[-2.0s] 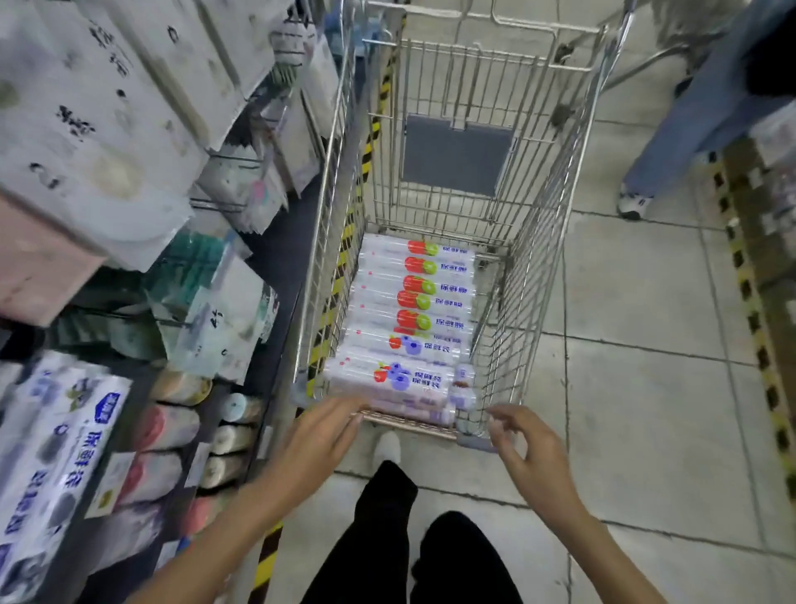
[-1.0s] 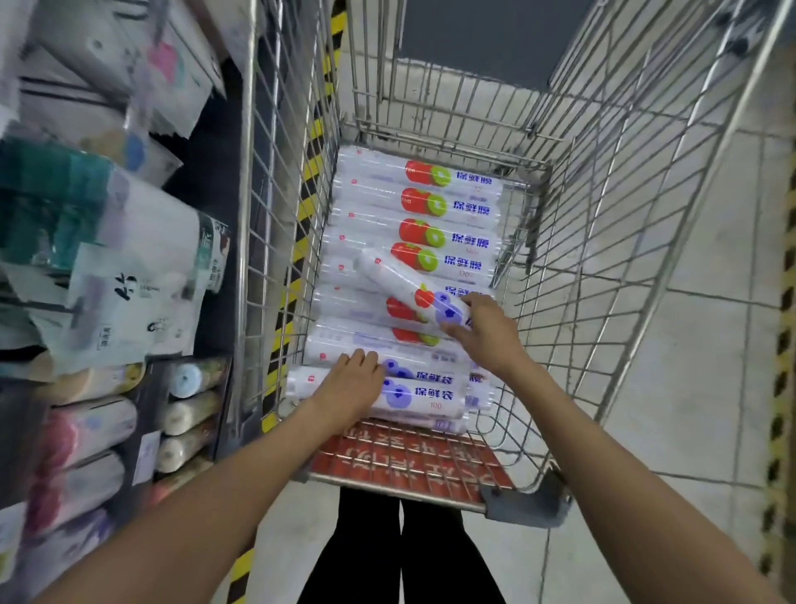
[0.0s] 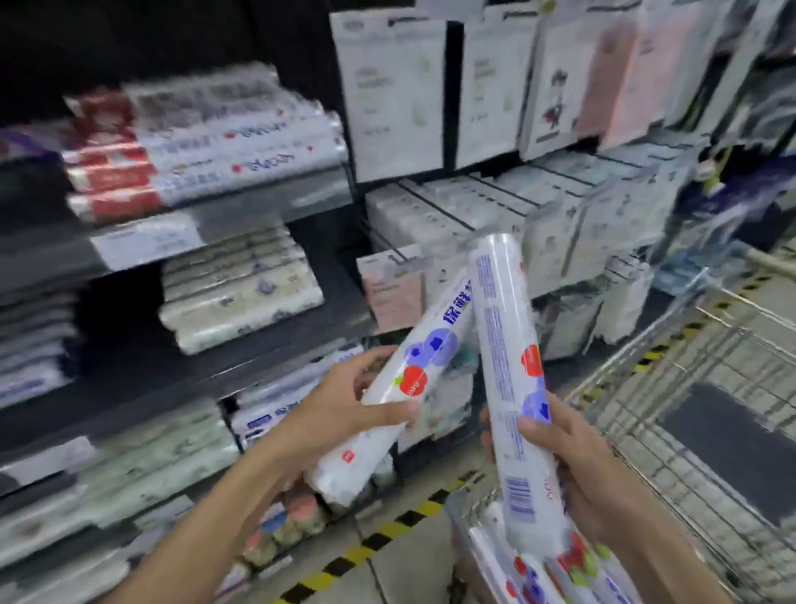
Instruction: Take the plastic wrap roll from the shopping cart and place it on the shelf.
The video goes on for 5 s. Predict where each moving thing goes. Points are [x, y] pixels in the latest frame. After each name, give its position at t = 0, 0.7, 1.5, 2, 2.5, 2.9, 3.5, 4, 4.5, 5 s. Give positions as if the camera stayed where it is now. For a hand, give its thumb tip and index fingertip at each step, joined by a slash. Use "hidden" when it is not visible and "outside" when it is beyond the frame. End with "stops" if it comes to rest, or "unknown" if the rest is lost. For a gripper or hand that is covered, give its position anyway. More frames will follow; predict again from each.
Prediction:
white roll with blueberry label: [400, 384] outside outside outside outside outside stops
white roll with blueberry label: [516, 392] [28, 226] outside outside outside outside outside outside outside outside
left hand: [430, 410]/[417, 356] outside outside outside outside outside outside outside stops
right hand: [522, 444]/[489, 406] outside/[6, 270] outside unknown

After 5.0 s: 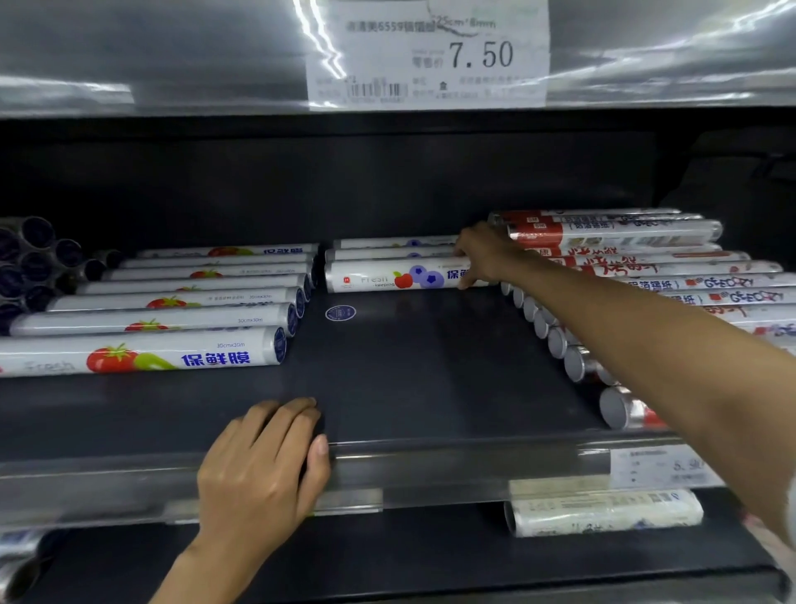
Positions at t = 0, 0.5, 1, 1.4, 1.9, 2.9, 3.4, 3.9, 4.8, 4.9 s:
white roll with blueberry label: hidden hidden outside outside outside outside outside outside [391, 305] [397, 294]
white roll with blueberry label: hidden hidden outside outside outside outside hidden hidden [721, 441] [703, 413]
left hand: [314, 420]/[307, 413] [363, 429]/[366, 414] outside outside outside outside outside unknown
right hand: [457, 290]/[458, 253] [517, 309]/[513, 287] unknown

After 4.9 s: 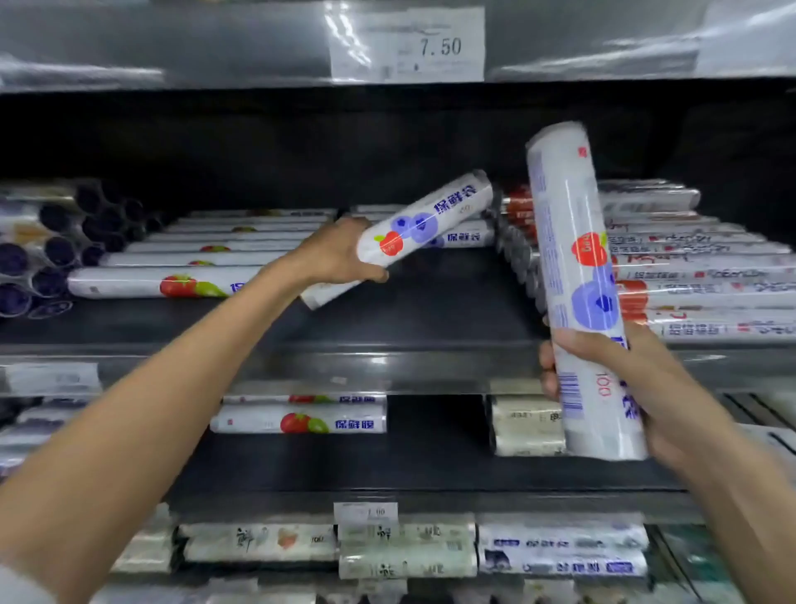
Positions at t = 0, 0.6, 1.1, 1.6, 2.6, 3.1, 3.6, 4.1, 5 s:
white roll with blueberry label: [398, 239] [419, 246] [421, 246] [419, 245] [409, 237] stops
white roll with blueberry label: [585, 293] [599, 231] [593, 228] [572, 229] [413, 262] stops
left hand: [389, 276]/[378, 247] [409, 261]/[403, 232] [393, 259]/[396, 225] [398, 241]/[387, 194] [332, 321]/[325, 326] [333, 320]/[326, 326] [333, 319]/[326, 326] [512, 485]/[529, 485] outside
right hand: [563, 356]/[547, 347] [589, 273]/[563, 281] [571, 272]/[559, 276] [549, 277]/[549, 283] [455, 275]/[456, 244] [462, 269]/[461, 234] [468, 264]/[465, 228] [626, 592]/[616, 557] outside

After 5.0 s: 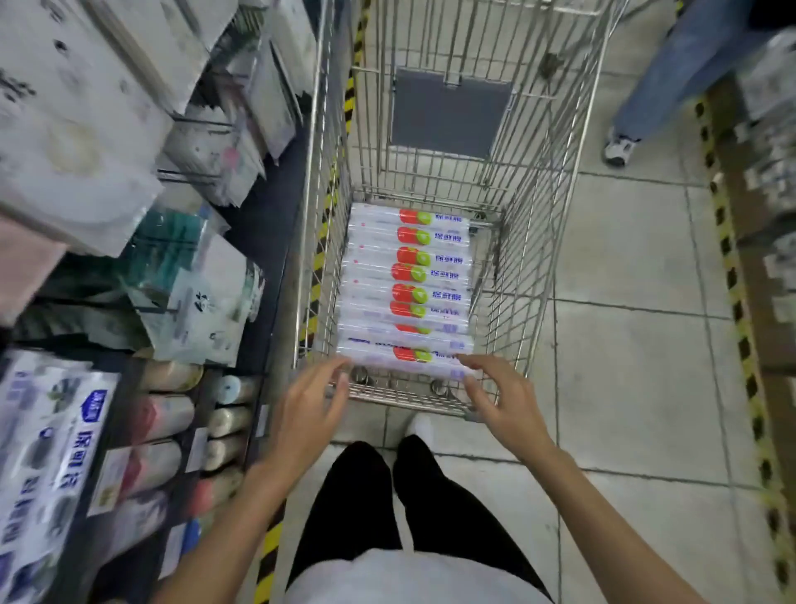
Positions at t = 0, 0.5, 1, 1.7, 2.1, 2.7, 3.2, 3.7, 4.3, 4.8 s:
white roll with tomato and kiwi label: [404, 357] [401, 351] [393, 371] [386, 345] [376, 242] outside hidden hidden hidden outside
white roll with tomato and kiwi label: [404, 333] [404, 328] [403, 332] [430, 289] [478, 199] [88, 247] hidden hidden hidden hidden
left hand: [345, 374]/[349, 364] [389, 359]/[391, 339] [382, 359]/[388, 353] [383, 361]/[370, 344] [398, 266]/[383, 261] outside unknown
right hand: [463, 375]/[457, 364] [431, 343]/[427, 331] [434, 370]/[432, 352] [432, 301]/[448, 301] [464, 245]/[461, 249] [137, 392]/[83, 355] unknown

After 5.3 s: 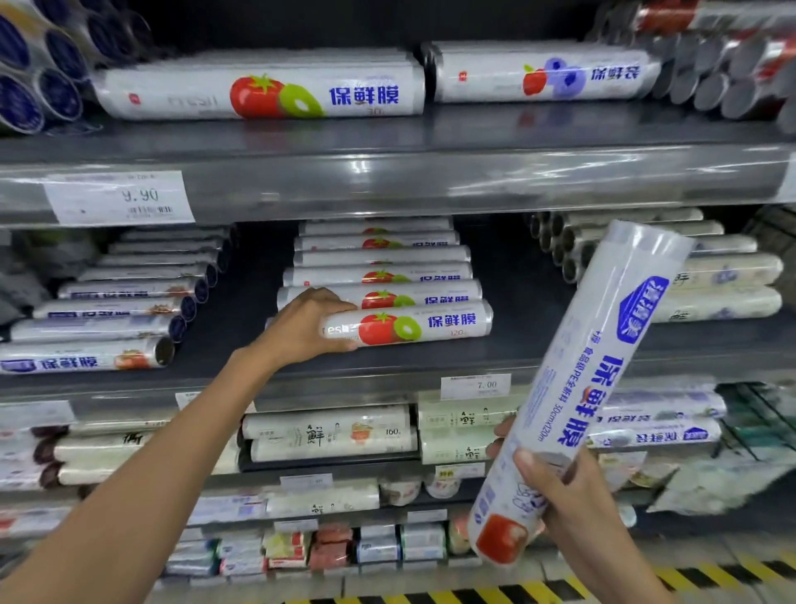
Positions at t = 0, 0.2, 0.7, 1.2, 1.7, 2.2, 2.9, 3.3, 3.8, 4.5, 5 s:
white roll with tomato and kiwi label: [580, 392] [568, 396] [556, 413] [559, 412] [476, 331] [406, 232] [378, 230] [379, 211] stops
left hand: [357, 349]/[358, 309] [354, 342]/[352, 301] [350, 344]/[347, 304] [347, 339]/[334, 296] [231, 351]/[231, 352] [228, 352]/[229, 355] [231, 352]/[239, 353] [229, 354]/[237, 354] [231, 353]/[240, 354] [229, 354]/[236, 356] [229, 352]/[233, 355]
right hand: [522, 494]/[502, 423] [508, 489]/[494, 424] [506, 483]/[495, 432] [511, 481]/[509, 429] [468, 383]/[470, 337] [423, 264]/[419, 230] [423, 226]/[421, 214] [429, 220]/[431, 195] [423, 218]/[423, 191] [425, 211]/[433, 190] [440, 212]/[442, 199]

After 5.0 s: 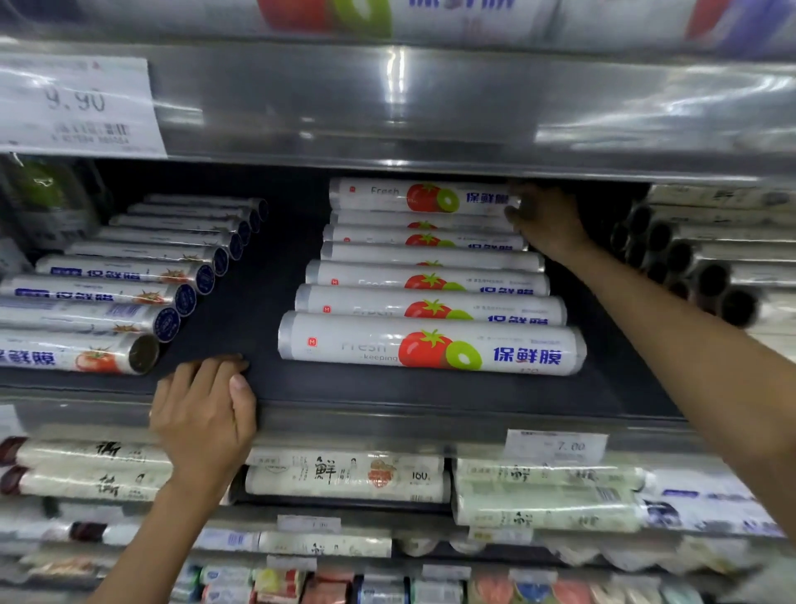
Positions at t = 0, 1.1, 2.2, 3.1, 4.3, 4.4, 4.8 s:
left hand: [224, 366]/[232, 367] outside unknown
right hand: [509, 207]/[513, 192] outside unknown

